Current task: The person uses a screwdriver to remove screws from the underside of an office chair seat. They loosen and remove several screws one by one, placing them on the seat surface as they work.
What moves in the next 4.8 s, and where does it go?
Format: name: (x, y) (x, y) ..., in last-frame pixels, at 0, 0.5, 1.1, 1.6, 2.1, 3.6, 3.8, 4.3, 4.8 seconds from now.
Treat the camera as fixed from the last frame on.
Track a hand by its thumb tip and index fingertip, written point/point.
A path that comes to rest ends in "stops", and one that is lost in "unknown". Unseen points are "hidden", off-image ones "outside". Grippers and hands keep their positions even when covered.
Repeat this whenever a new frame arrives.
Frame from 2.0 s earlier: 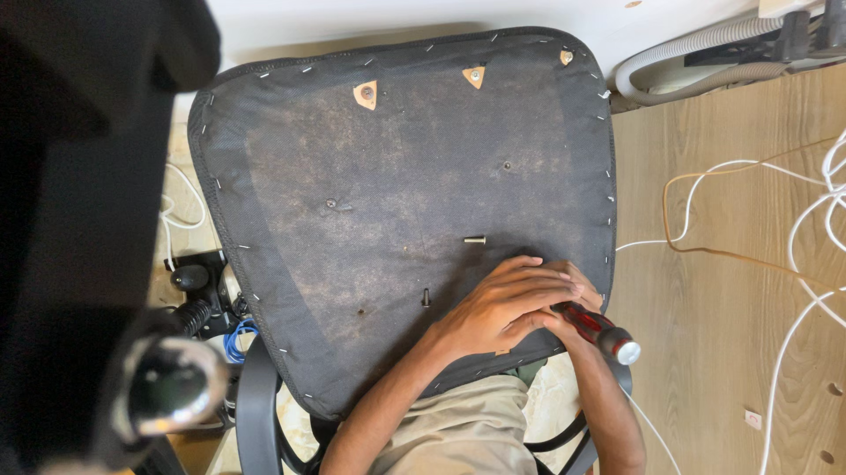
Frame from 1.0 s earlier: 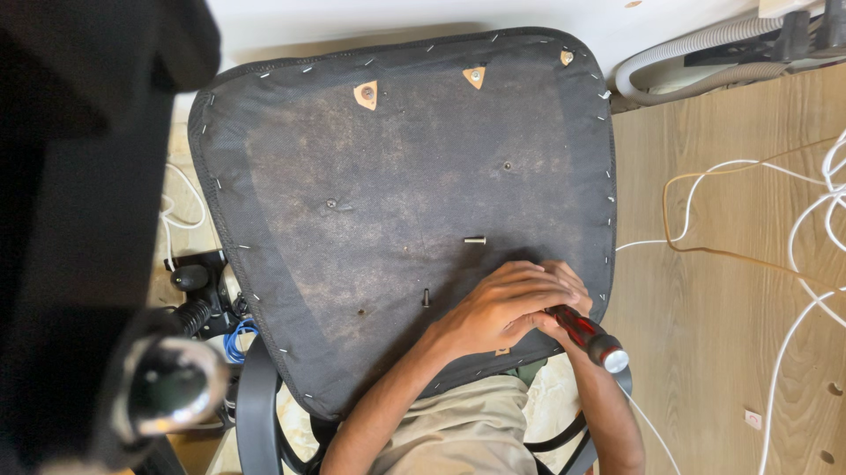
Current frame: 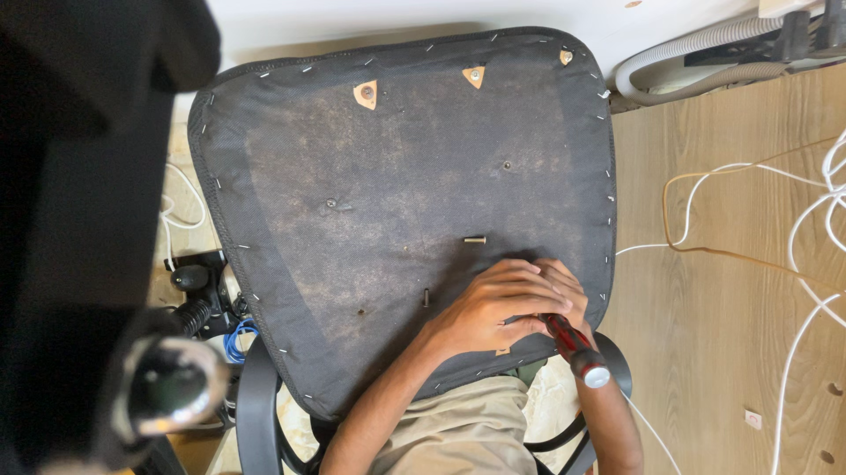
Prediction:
right hand: (525, 307)/(527, 288) (528, 286)/(534, 274) (526, 302)/(540, 287) (529, 289)/(537, 278) (531, 300)/(538, 280) (540, 277)/(549, 279) (530, 294)/(541, 286) (524, 317)/(533, 281) (522, 297)/(527, 287)

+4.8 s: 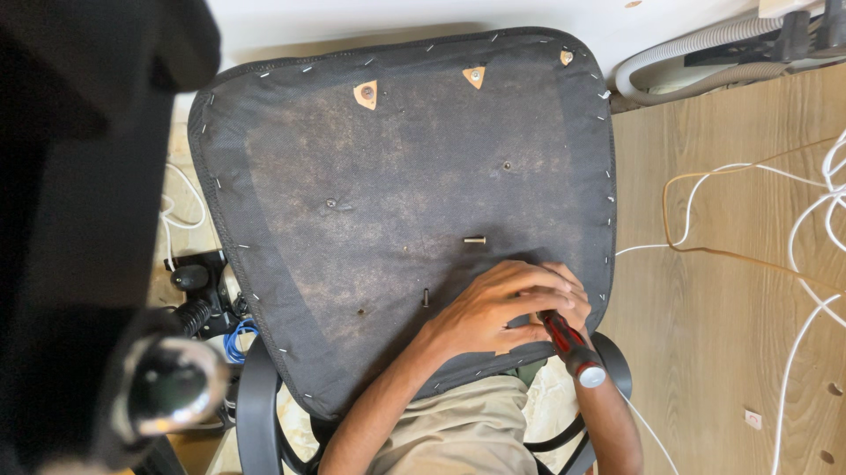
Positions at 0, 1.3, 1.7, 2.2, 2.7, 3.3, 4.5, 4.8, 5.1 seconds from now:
red and black screwdriver: (567, 342) (571, 336) (579, 343) (582, 331) (578, 345) (579, 342) (574, 351) (577, 342) (558, 335)
left hand: (542, 343)/(564, 306) (551, 340)/(560, 296) (549, 330)/(579, 301) (545, 323)/(555, 296) (555, 344)/(574, 304) (551, 333)/(557, 302) (550, 339)/(579, 310) (547, 329)/(565, 305) (538, 320)/(527, 301)

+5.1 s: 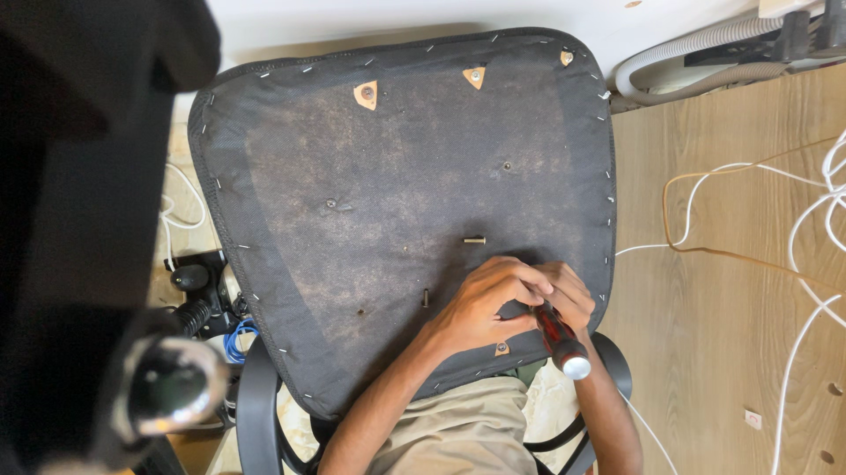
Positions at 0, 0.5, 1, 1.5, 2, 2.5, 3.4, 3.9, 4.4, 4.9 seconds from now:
red and black screwdriver: (558, 335) (589, 344) (580, 348) (592, 343) (564, 332) (590, 325) (582, 339) (565, 339) (571, 343) (572, 340)
left hand: (538, 320)/(526, 301) (553, 334)/(575, 305) (552, 335)/(553, 309) (555, 329)/(570, 304) (544, 319)/(534, 299) (547, 317)/(567, 287) (554, 329)/(569, 301) (547, 334)/(555, 299) (549, 334)/(568, 305) (547, 334)/(559, 305)
right hand: (523, 311)/(533, 283) (527, 295)/(534, 279) (527, 286)/(534, 280) (524, 298)/(536, 283) (523, 306)/(535, 288) (527, 310)/(529, 278) (522, 296)/(527, 274) (526, 306)/(536, 288) (523, 310)/(533, 283) (522, 320)/(529, 281)

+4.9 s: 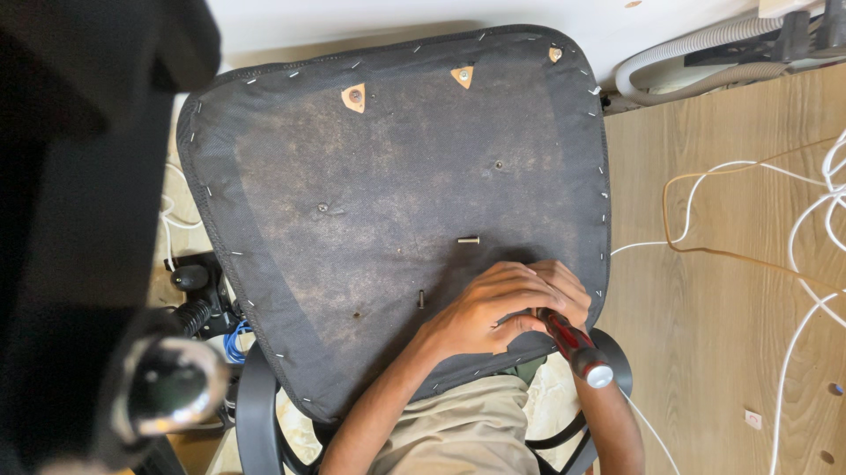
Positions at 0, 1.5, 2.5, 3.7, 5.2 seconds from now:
left hand: (545, 334)/(557, 305) (552, 333)/(568, 304) (544, 331)/(548, 303) (537, 303)/(548, 287) (530, 301)/(540, 293)
right hand: (521, 321)/(527, 282) (526, 297)/(532, 277) (524, 287)/(530, 280) (516, 293)/(532, 284) (515, 297)/(520, 278)

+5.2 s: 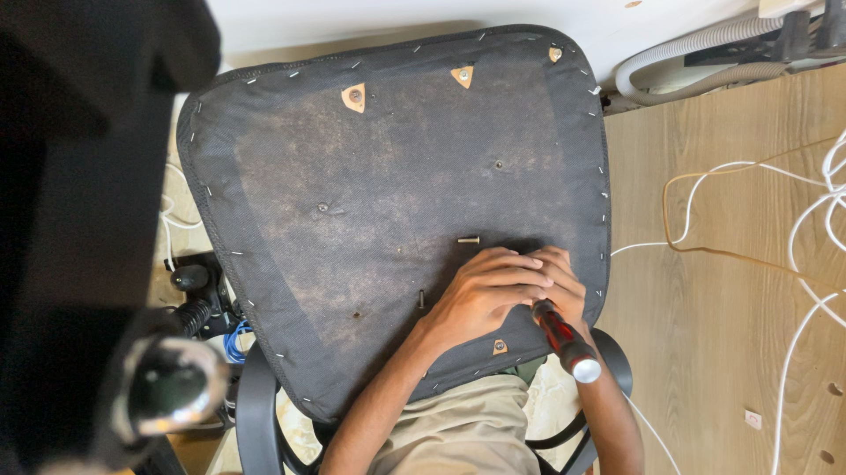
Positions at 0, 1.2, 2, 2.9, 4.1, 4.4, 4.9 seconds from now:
red and black screwdriver: (562, 335) (562, 333) (582, 348) (574, 344) (589, 341) (576, 350) (607, 339)
left hand: (531, 301)/(541, 293) (541, 336)/(563, 292) (548, 335)/(553, 308) (546, 329)/(562, 295) (550, 331)/(564, 301) (548, 337)/(552, 308) (543, 323)/(573, 300)
right hand: (515, 297)/(521, 277) (515, 298)/(526, 279) (521, 290)/(524, 273) (523, 321)/(526, 280) (519, 301)/(531, 277) (524, 294)/(533, 286) (521, 293)/(534, 278)

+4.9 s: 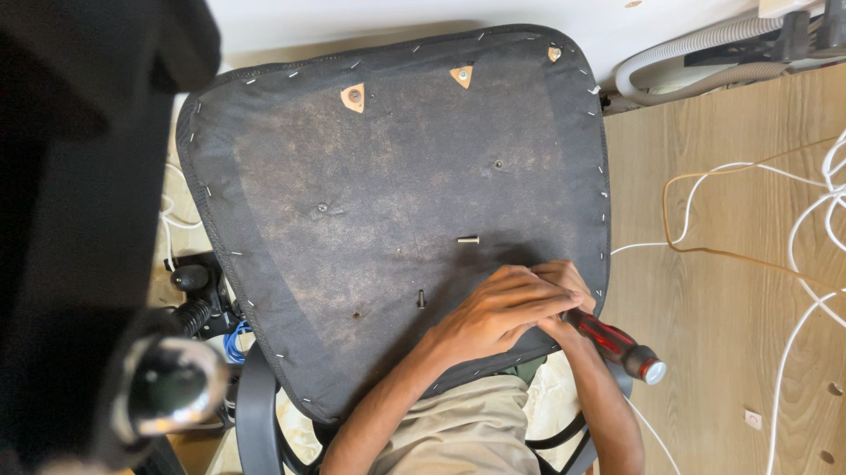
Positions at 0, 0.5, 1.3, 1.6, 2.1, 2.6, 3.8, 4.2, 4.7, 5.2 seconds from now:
red and black screwdriver: (607, 339) (576, 354) (568, 358) (575, 358) (592, 351) (569, 351) (581, 343) (564, 340) (577, 347) (590, 347)
left hand: (542, 323)/(573, 300) (549, 342)/(552, 312) (542, 335)/(548, 318) (546, 345)/(565, 317) (549, 337)/(568, 310) (545, 321)/(545, 303) (554, 331)/(561, 306) (545, 327)/(550, 301) (550, 332)/(563, 307) (557, 338)/(565, 291)
right hand: (520, 293)/(533, 278) (521, 299)/(527, 279) (523, 307)/(529, 282) (529, 308)/(536, 286) (528, 328)/(531, 286) (523, 308)/(533, 293) (527, 321)/(527, 285) (526, 301)/(535, 282) (527, 317)/(530, 280) (528, 291)/(536, 290)

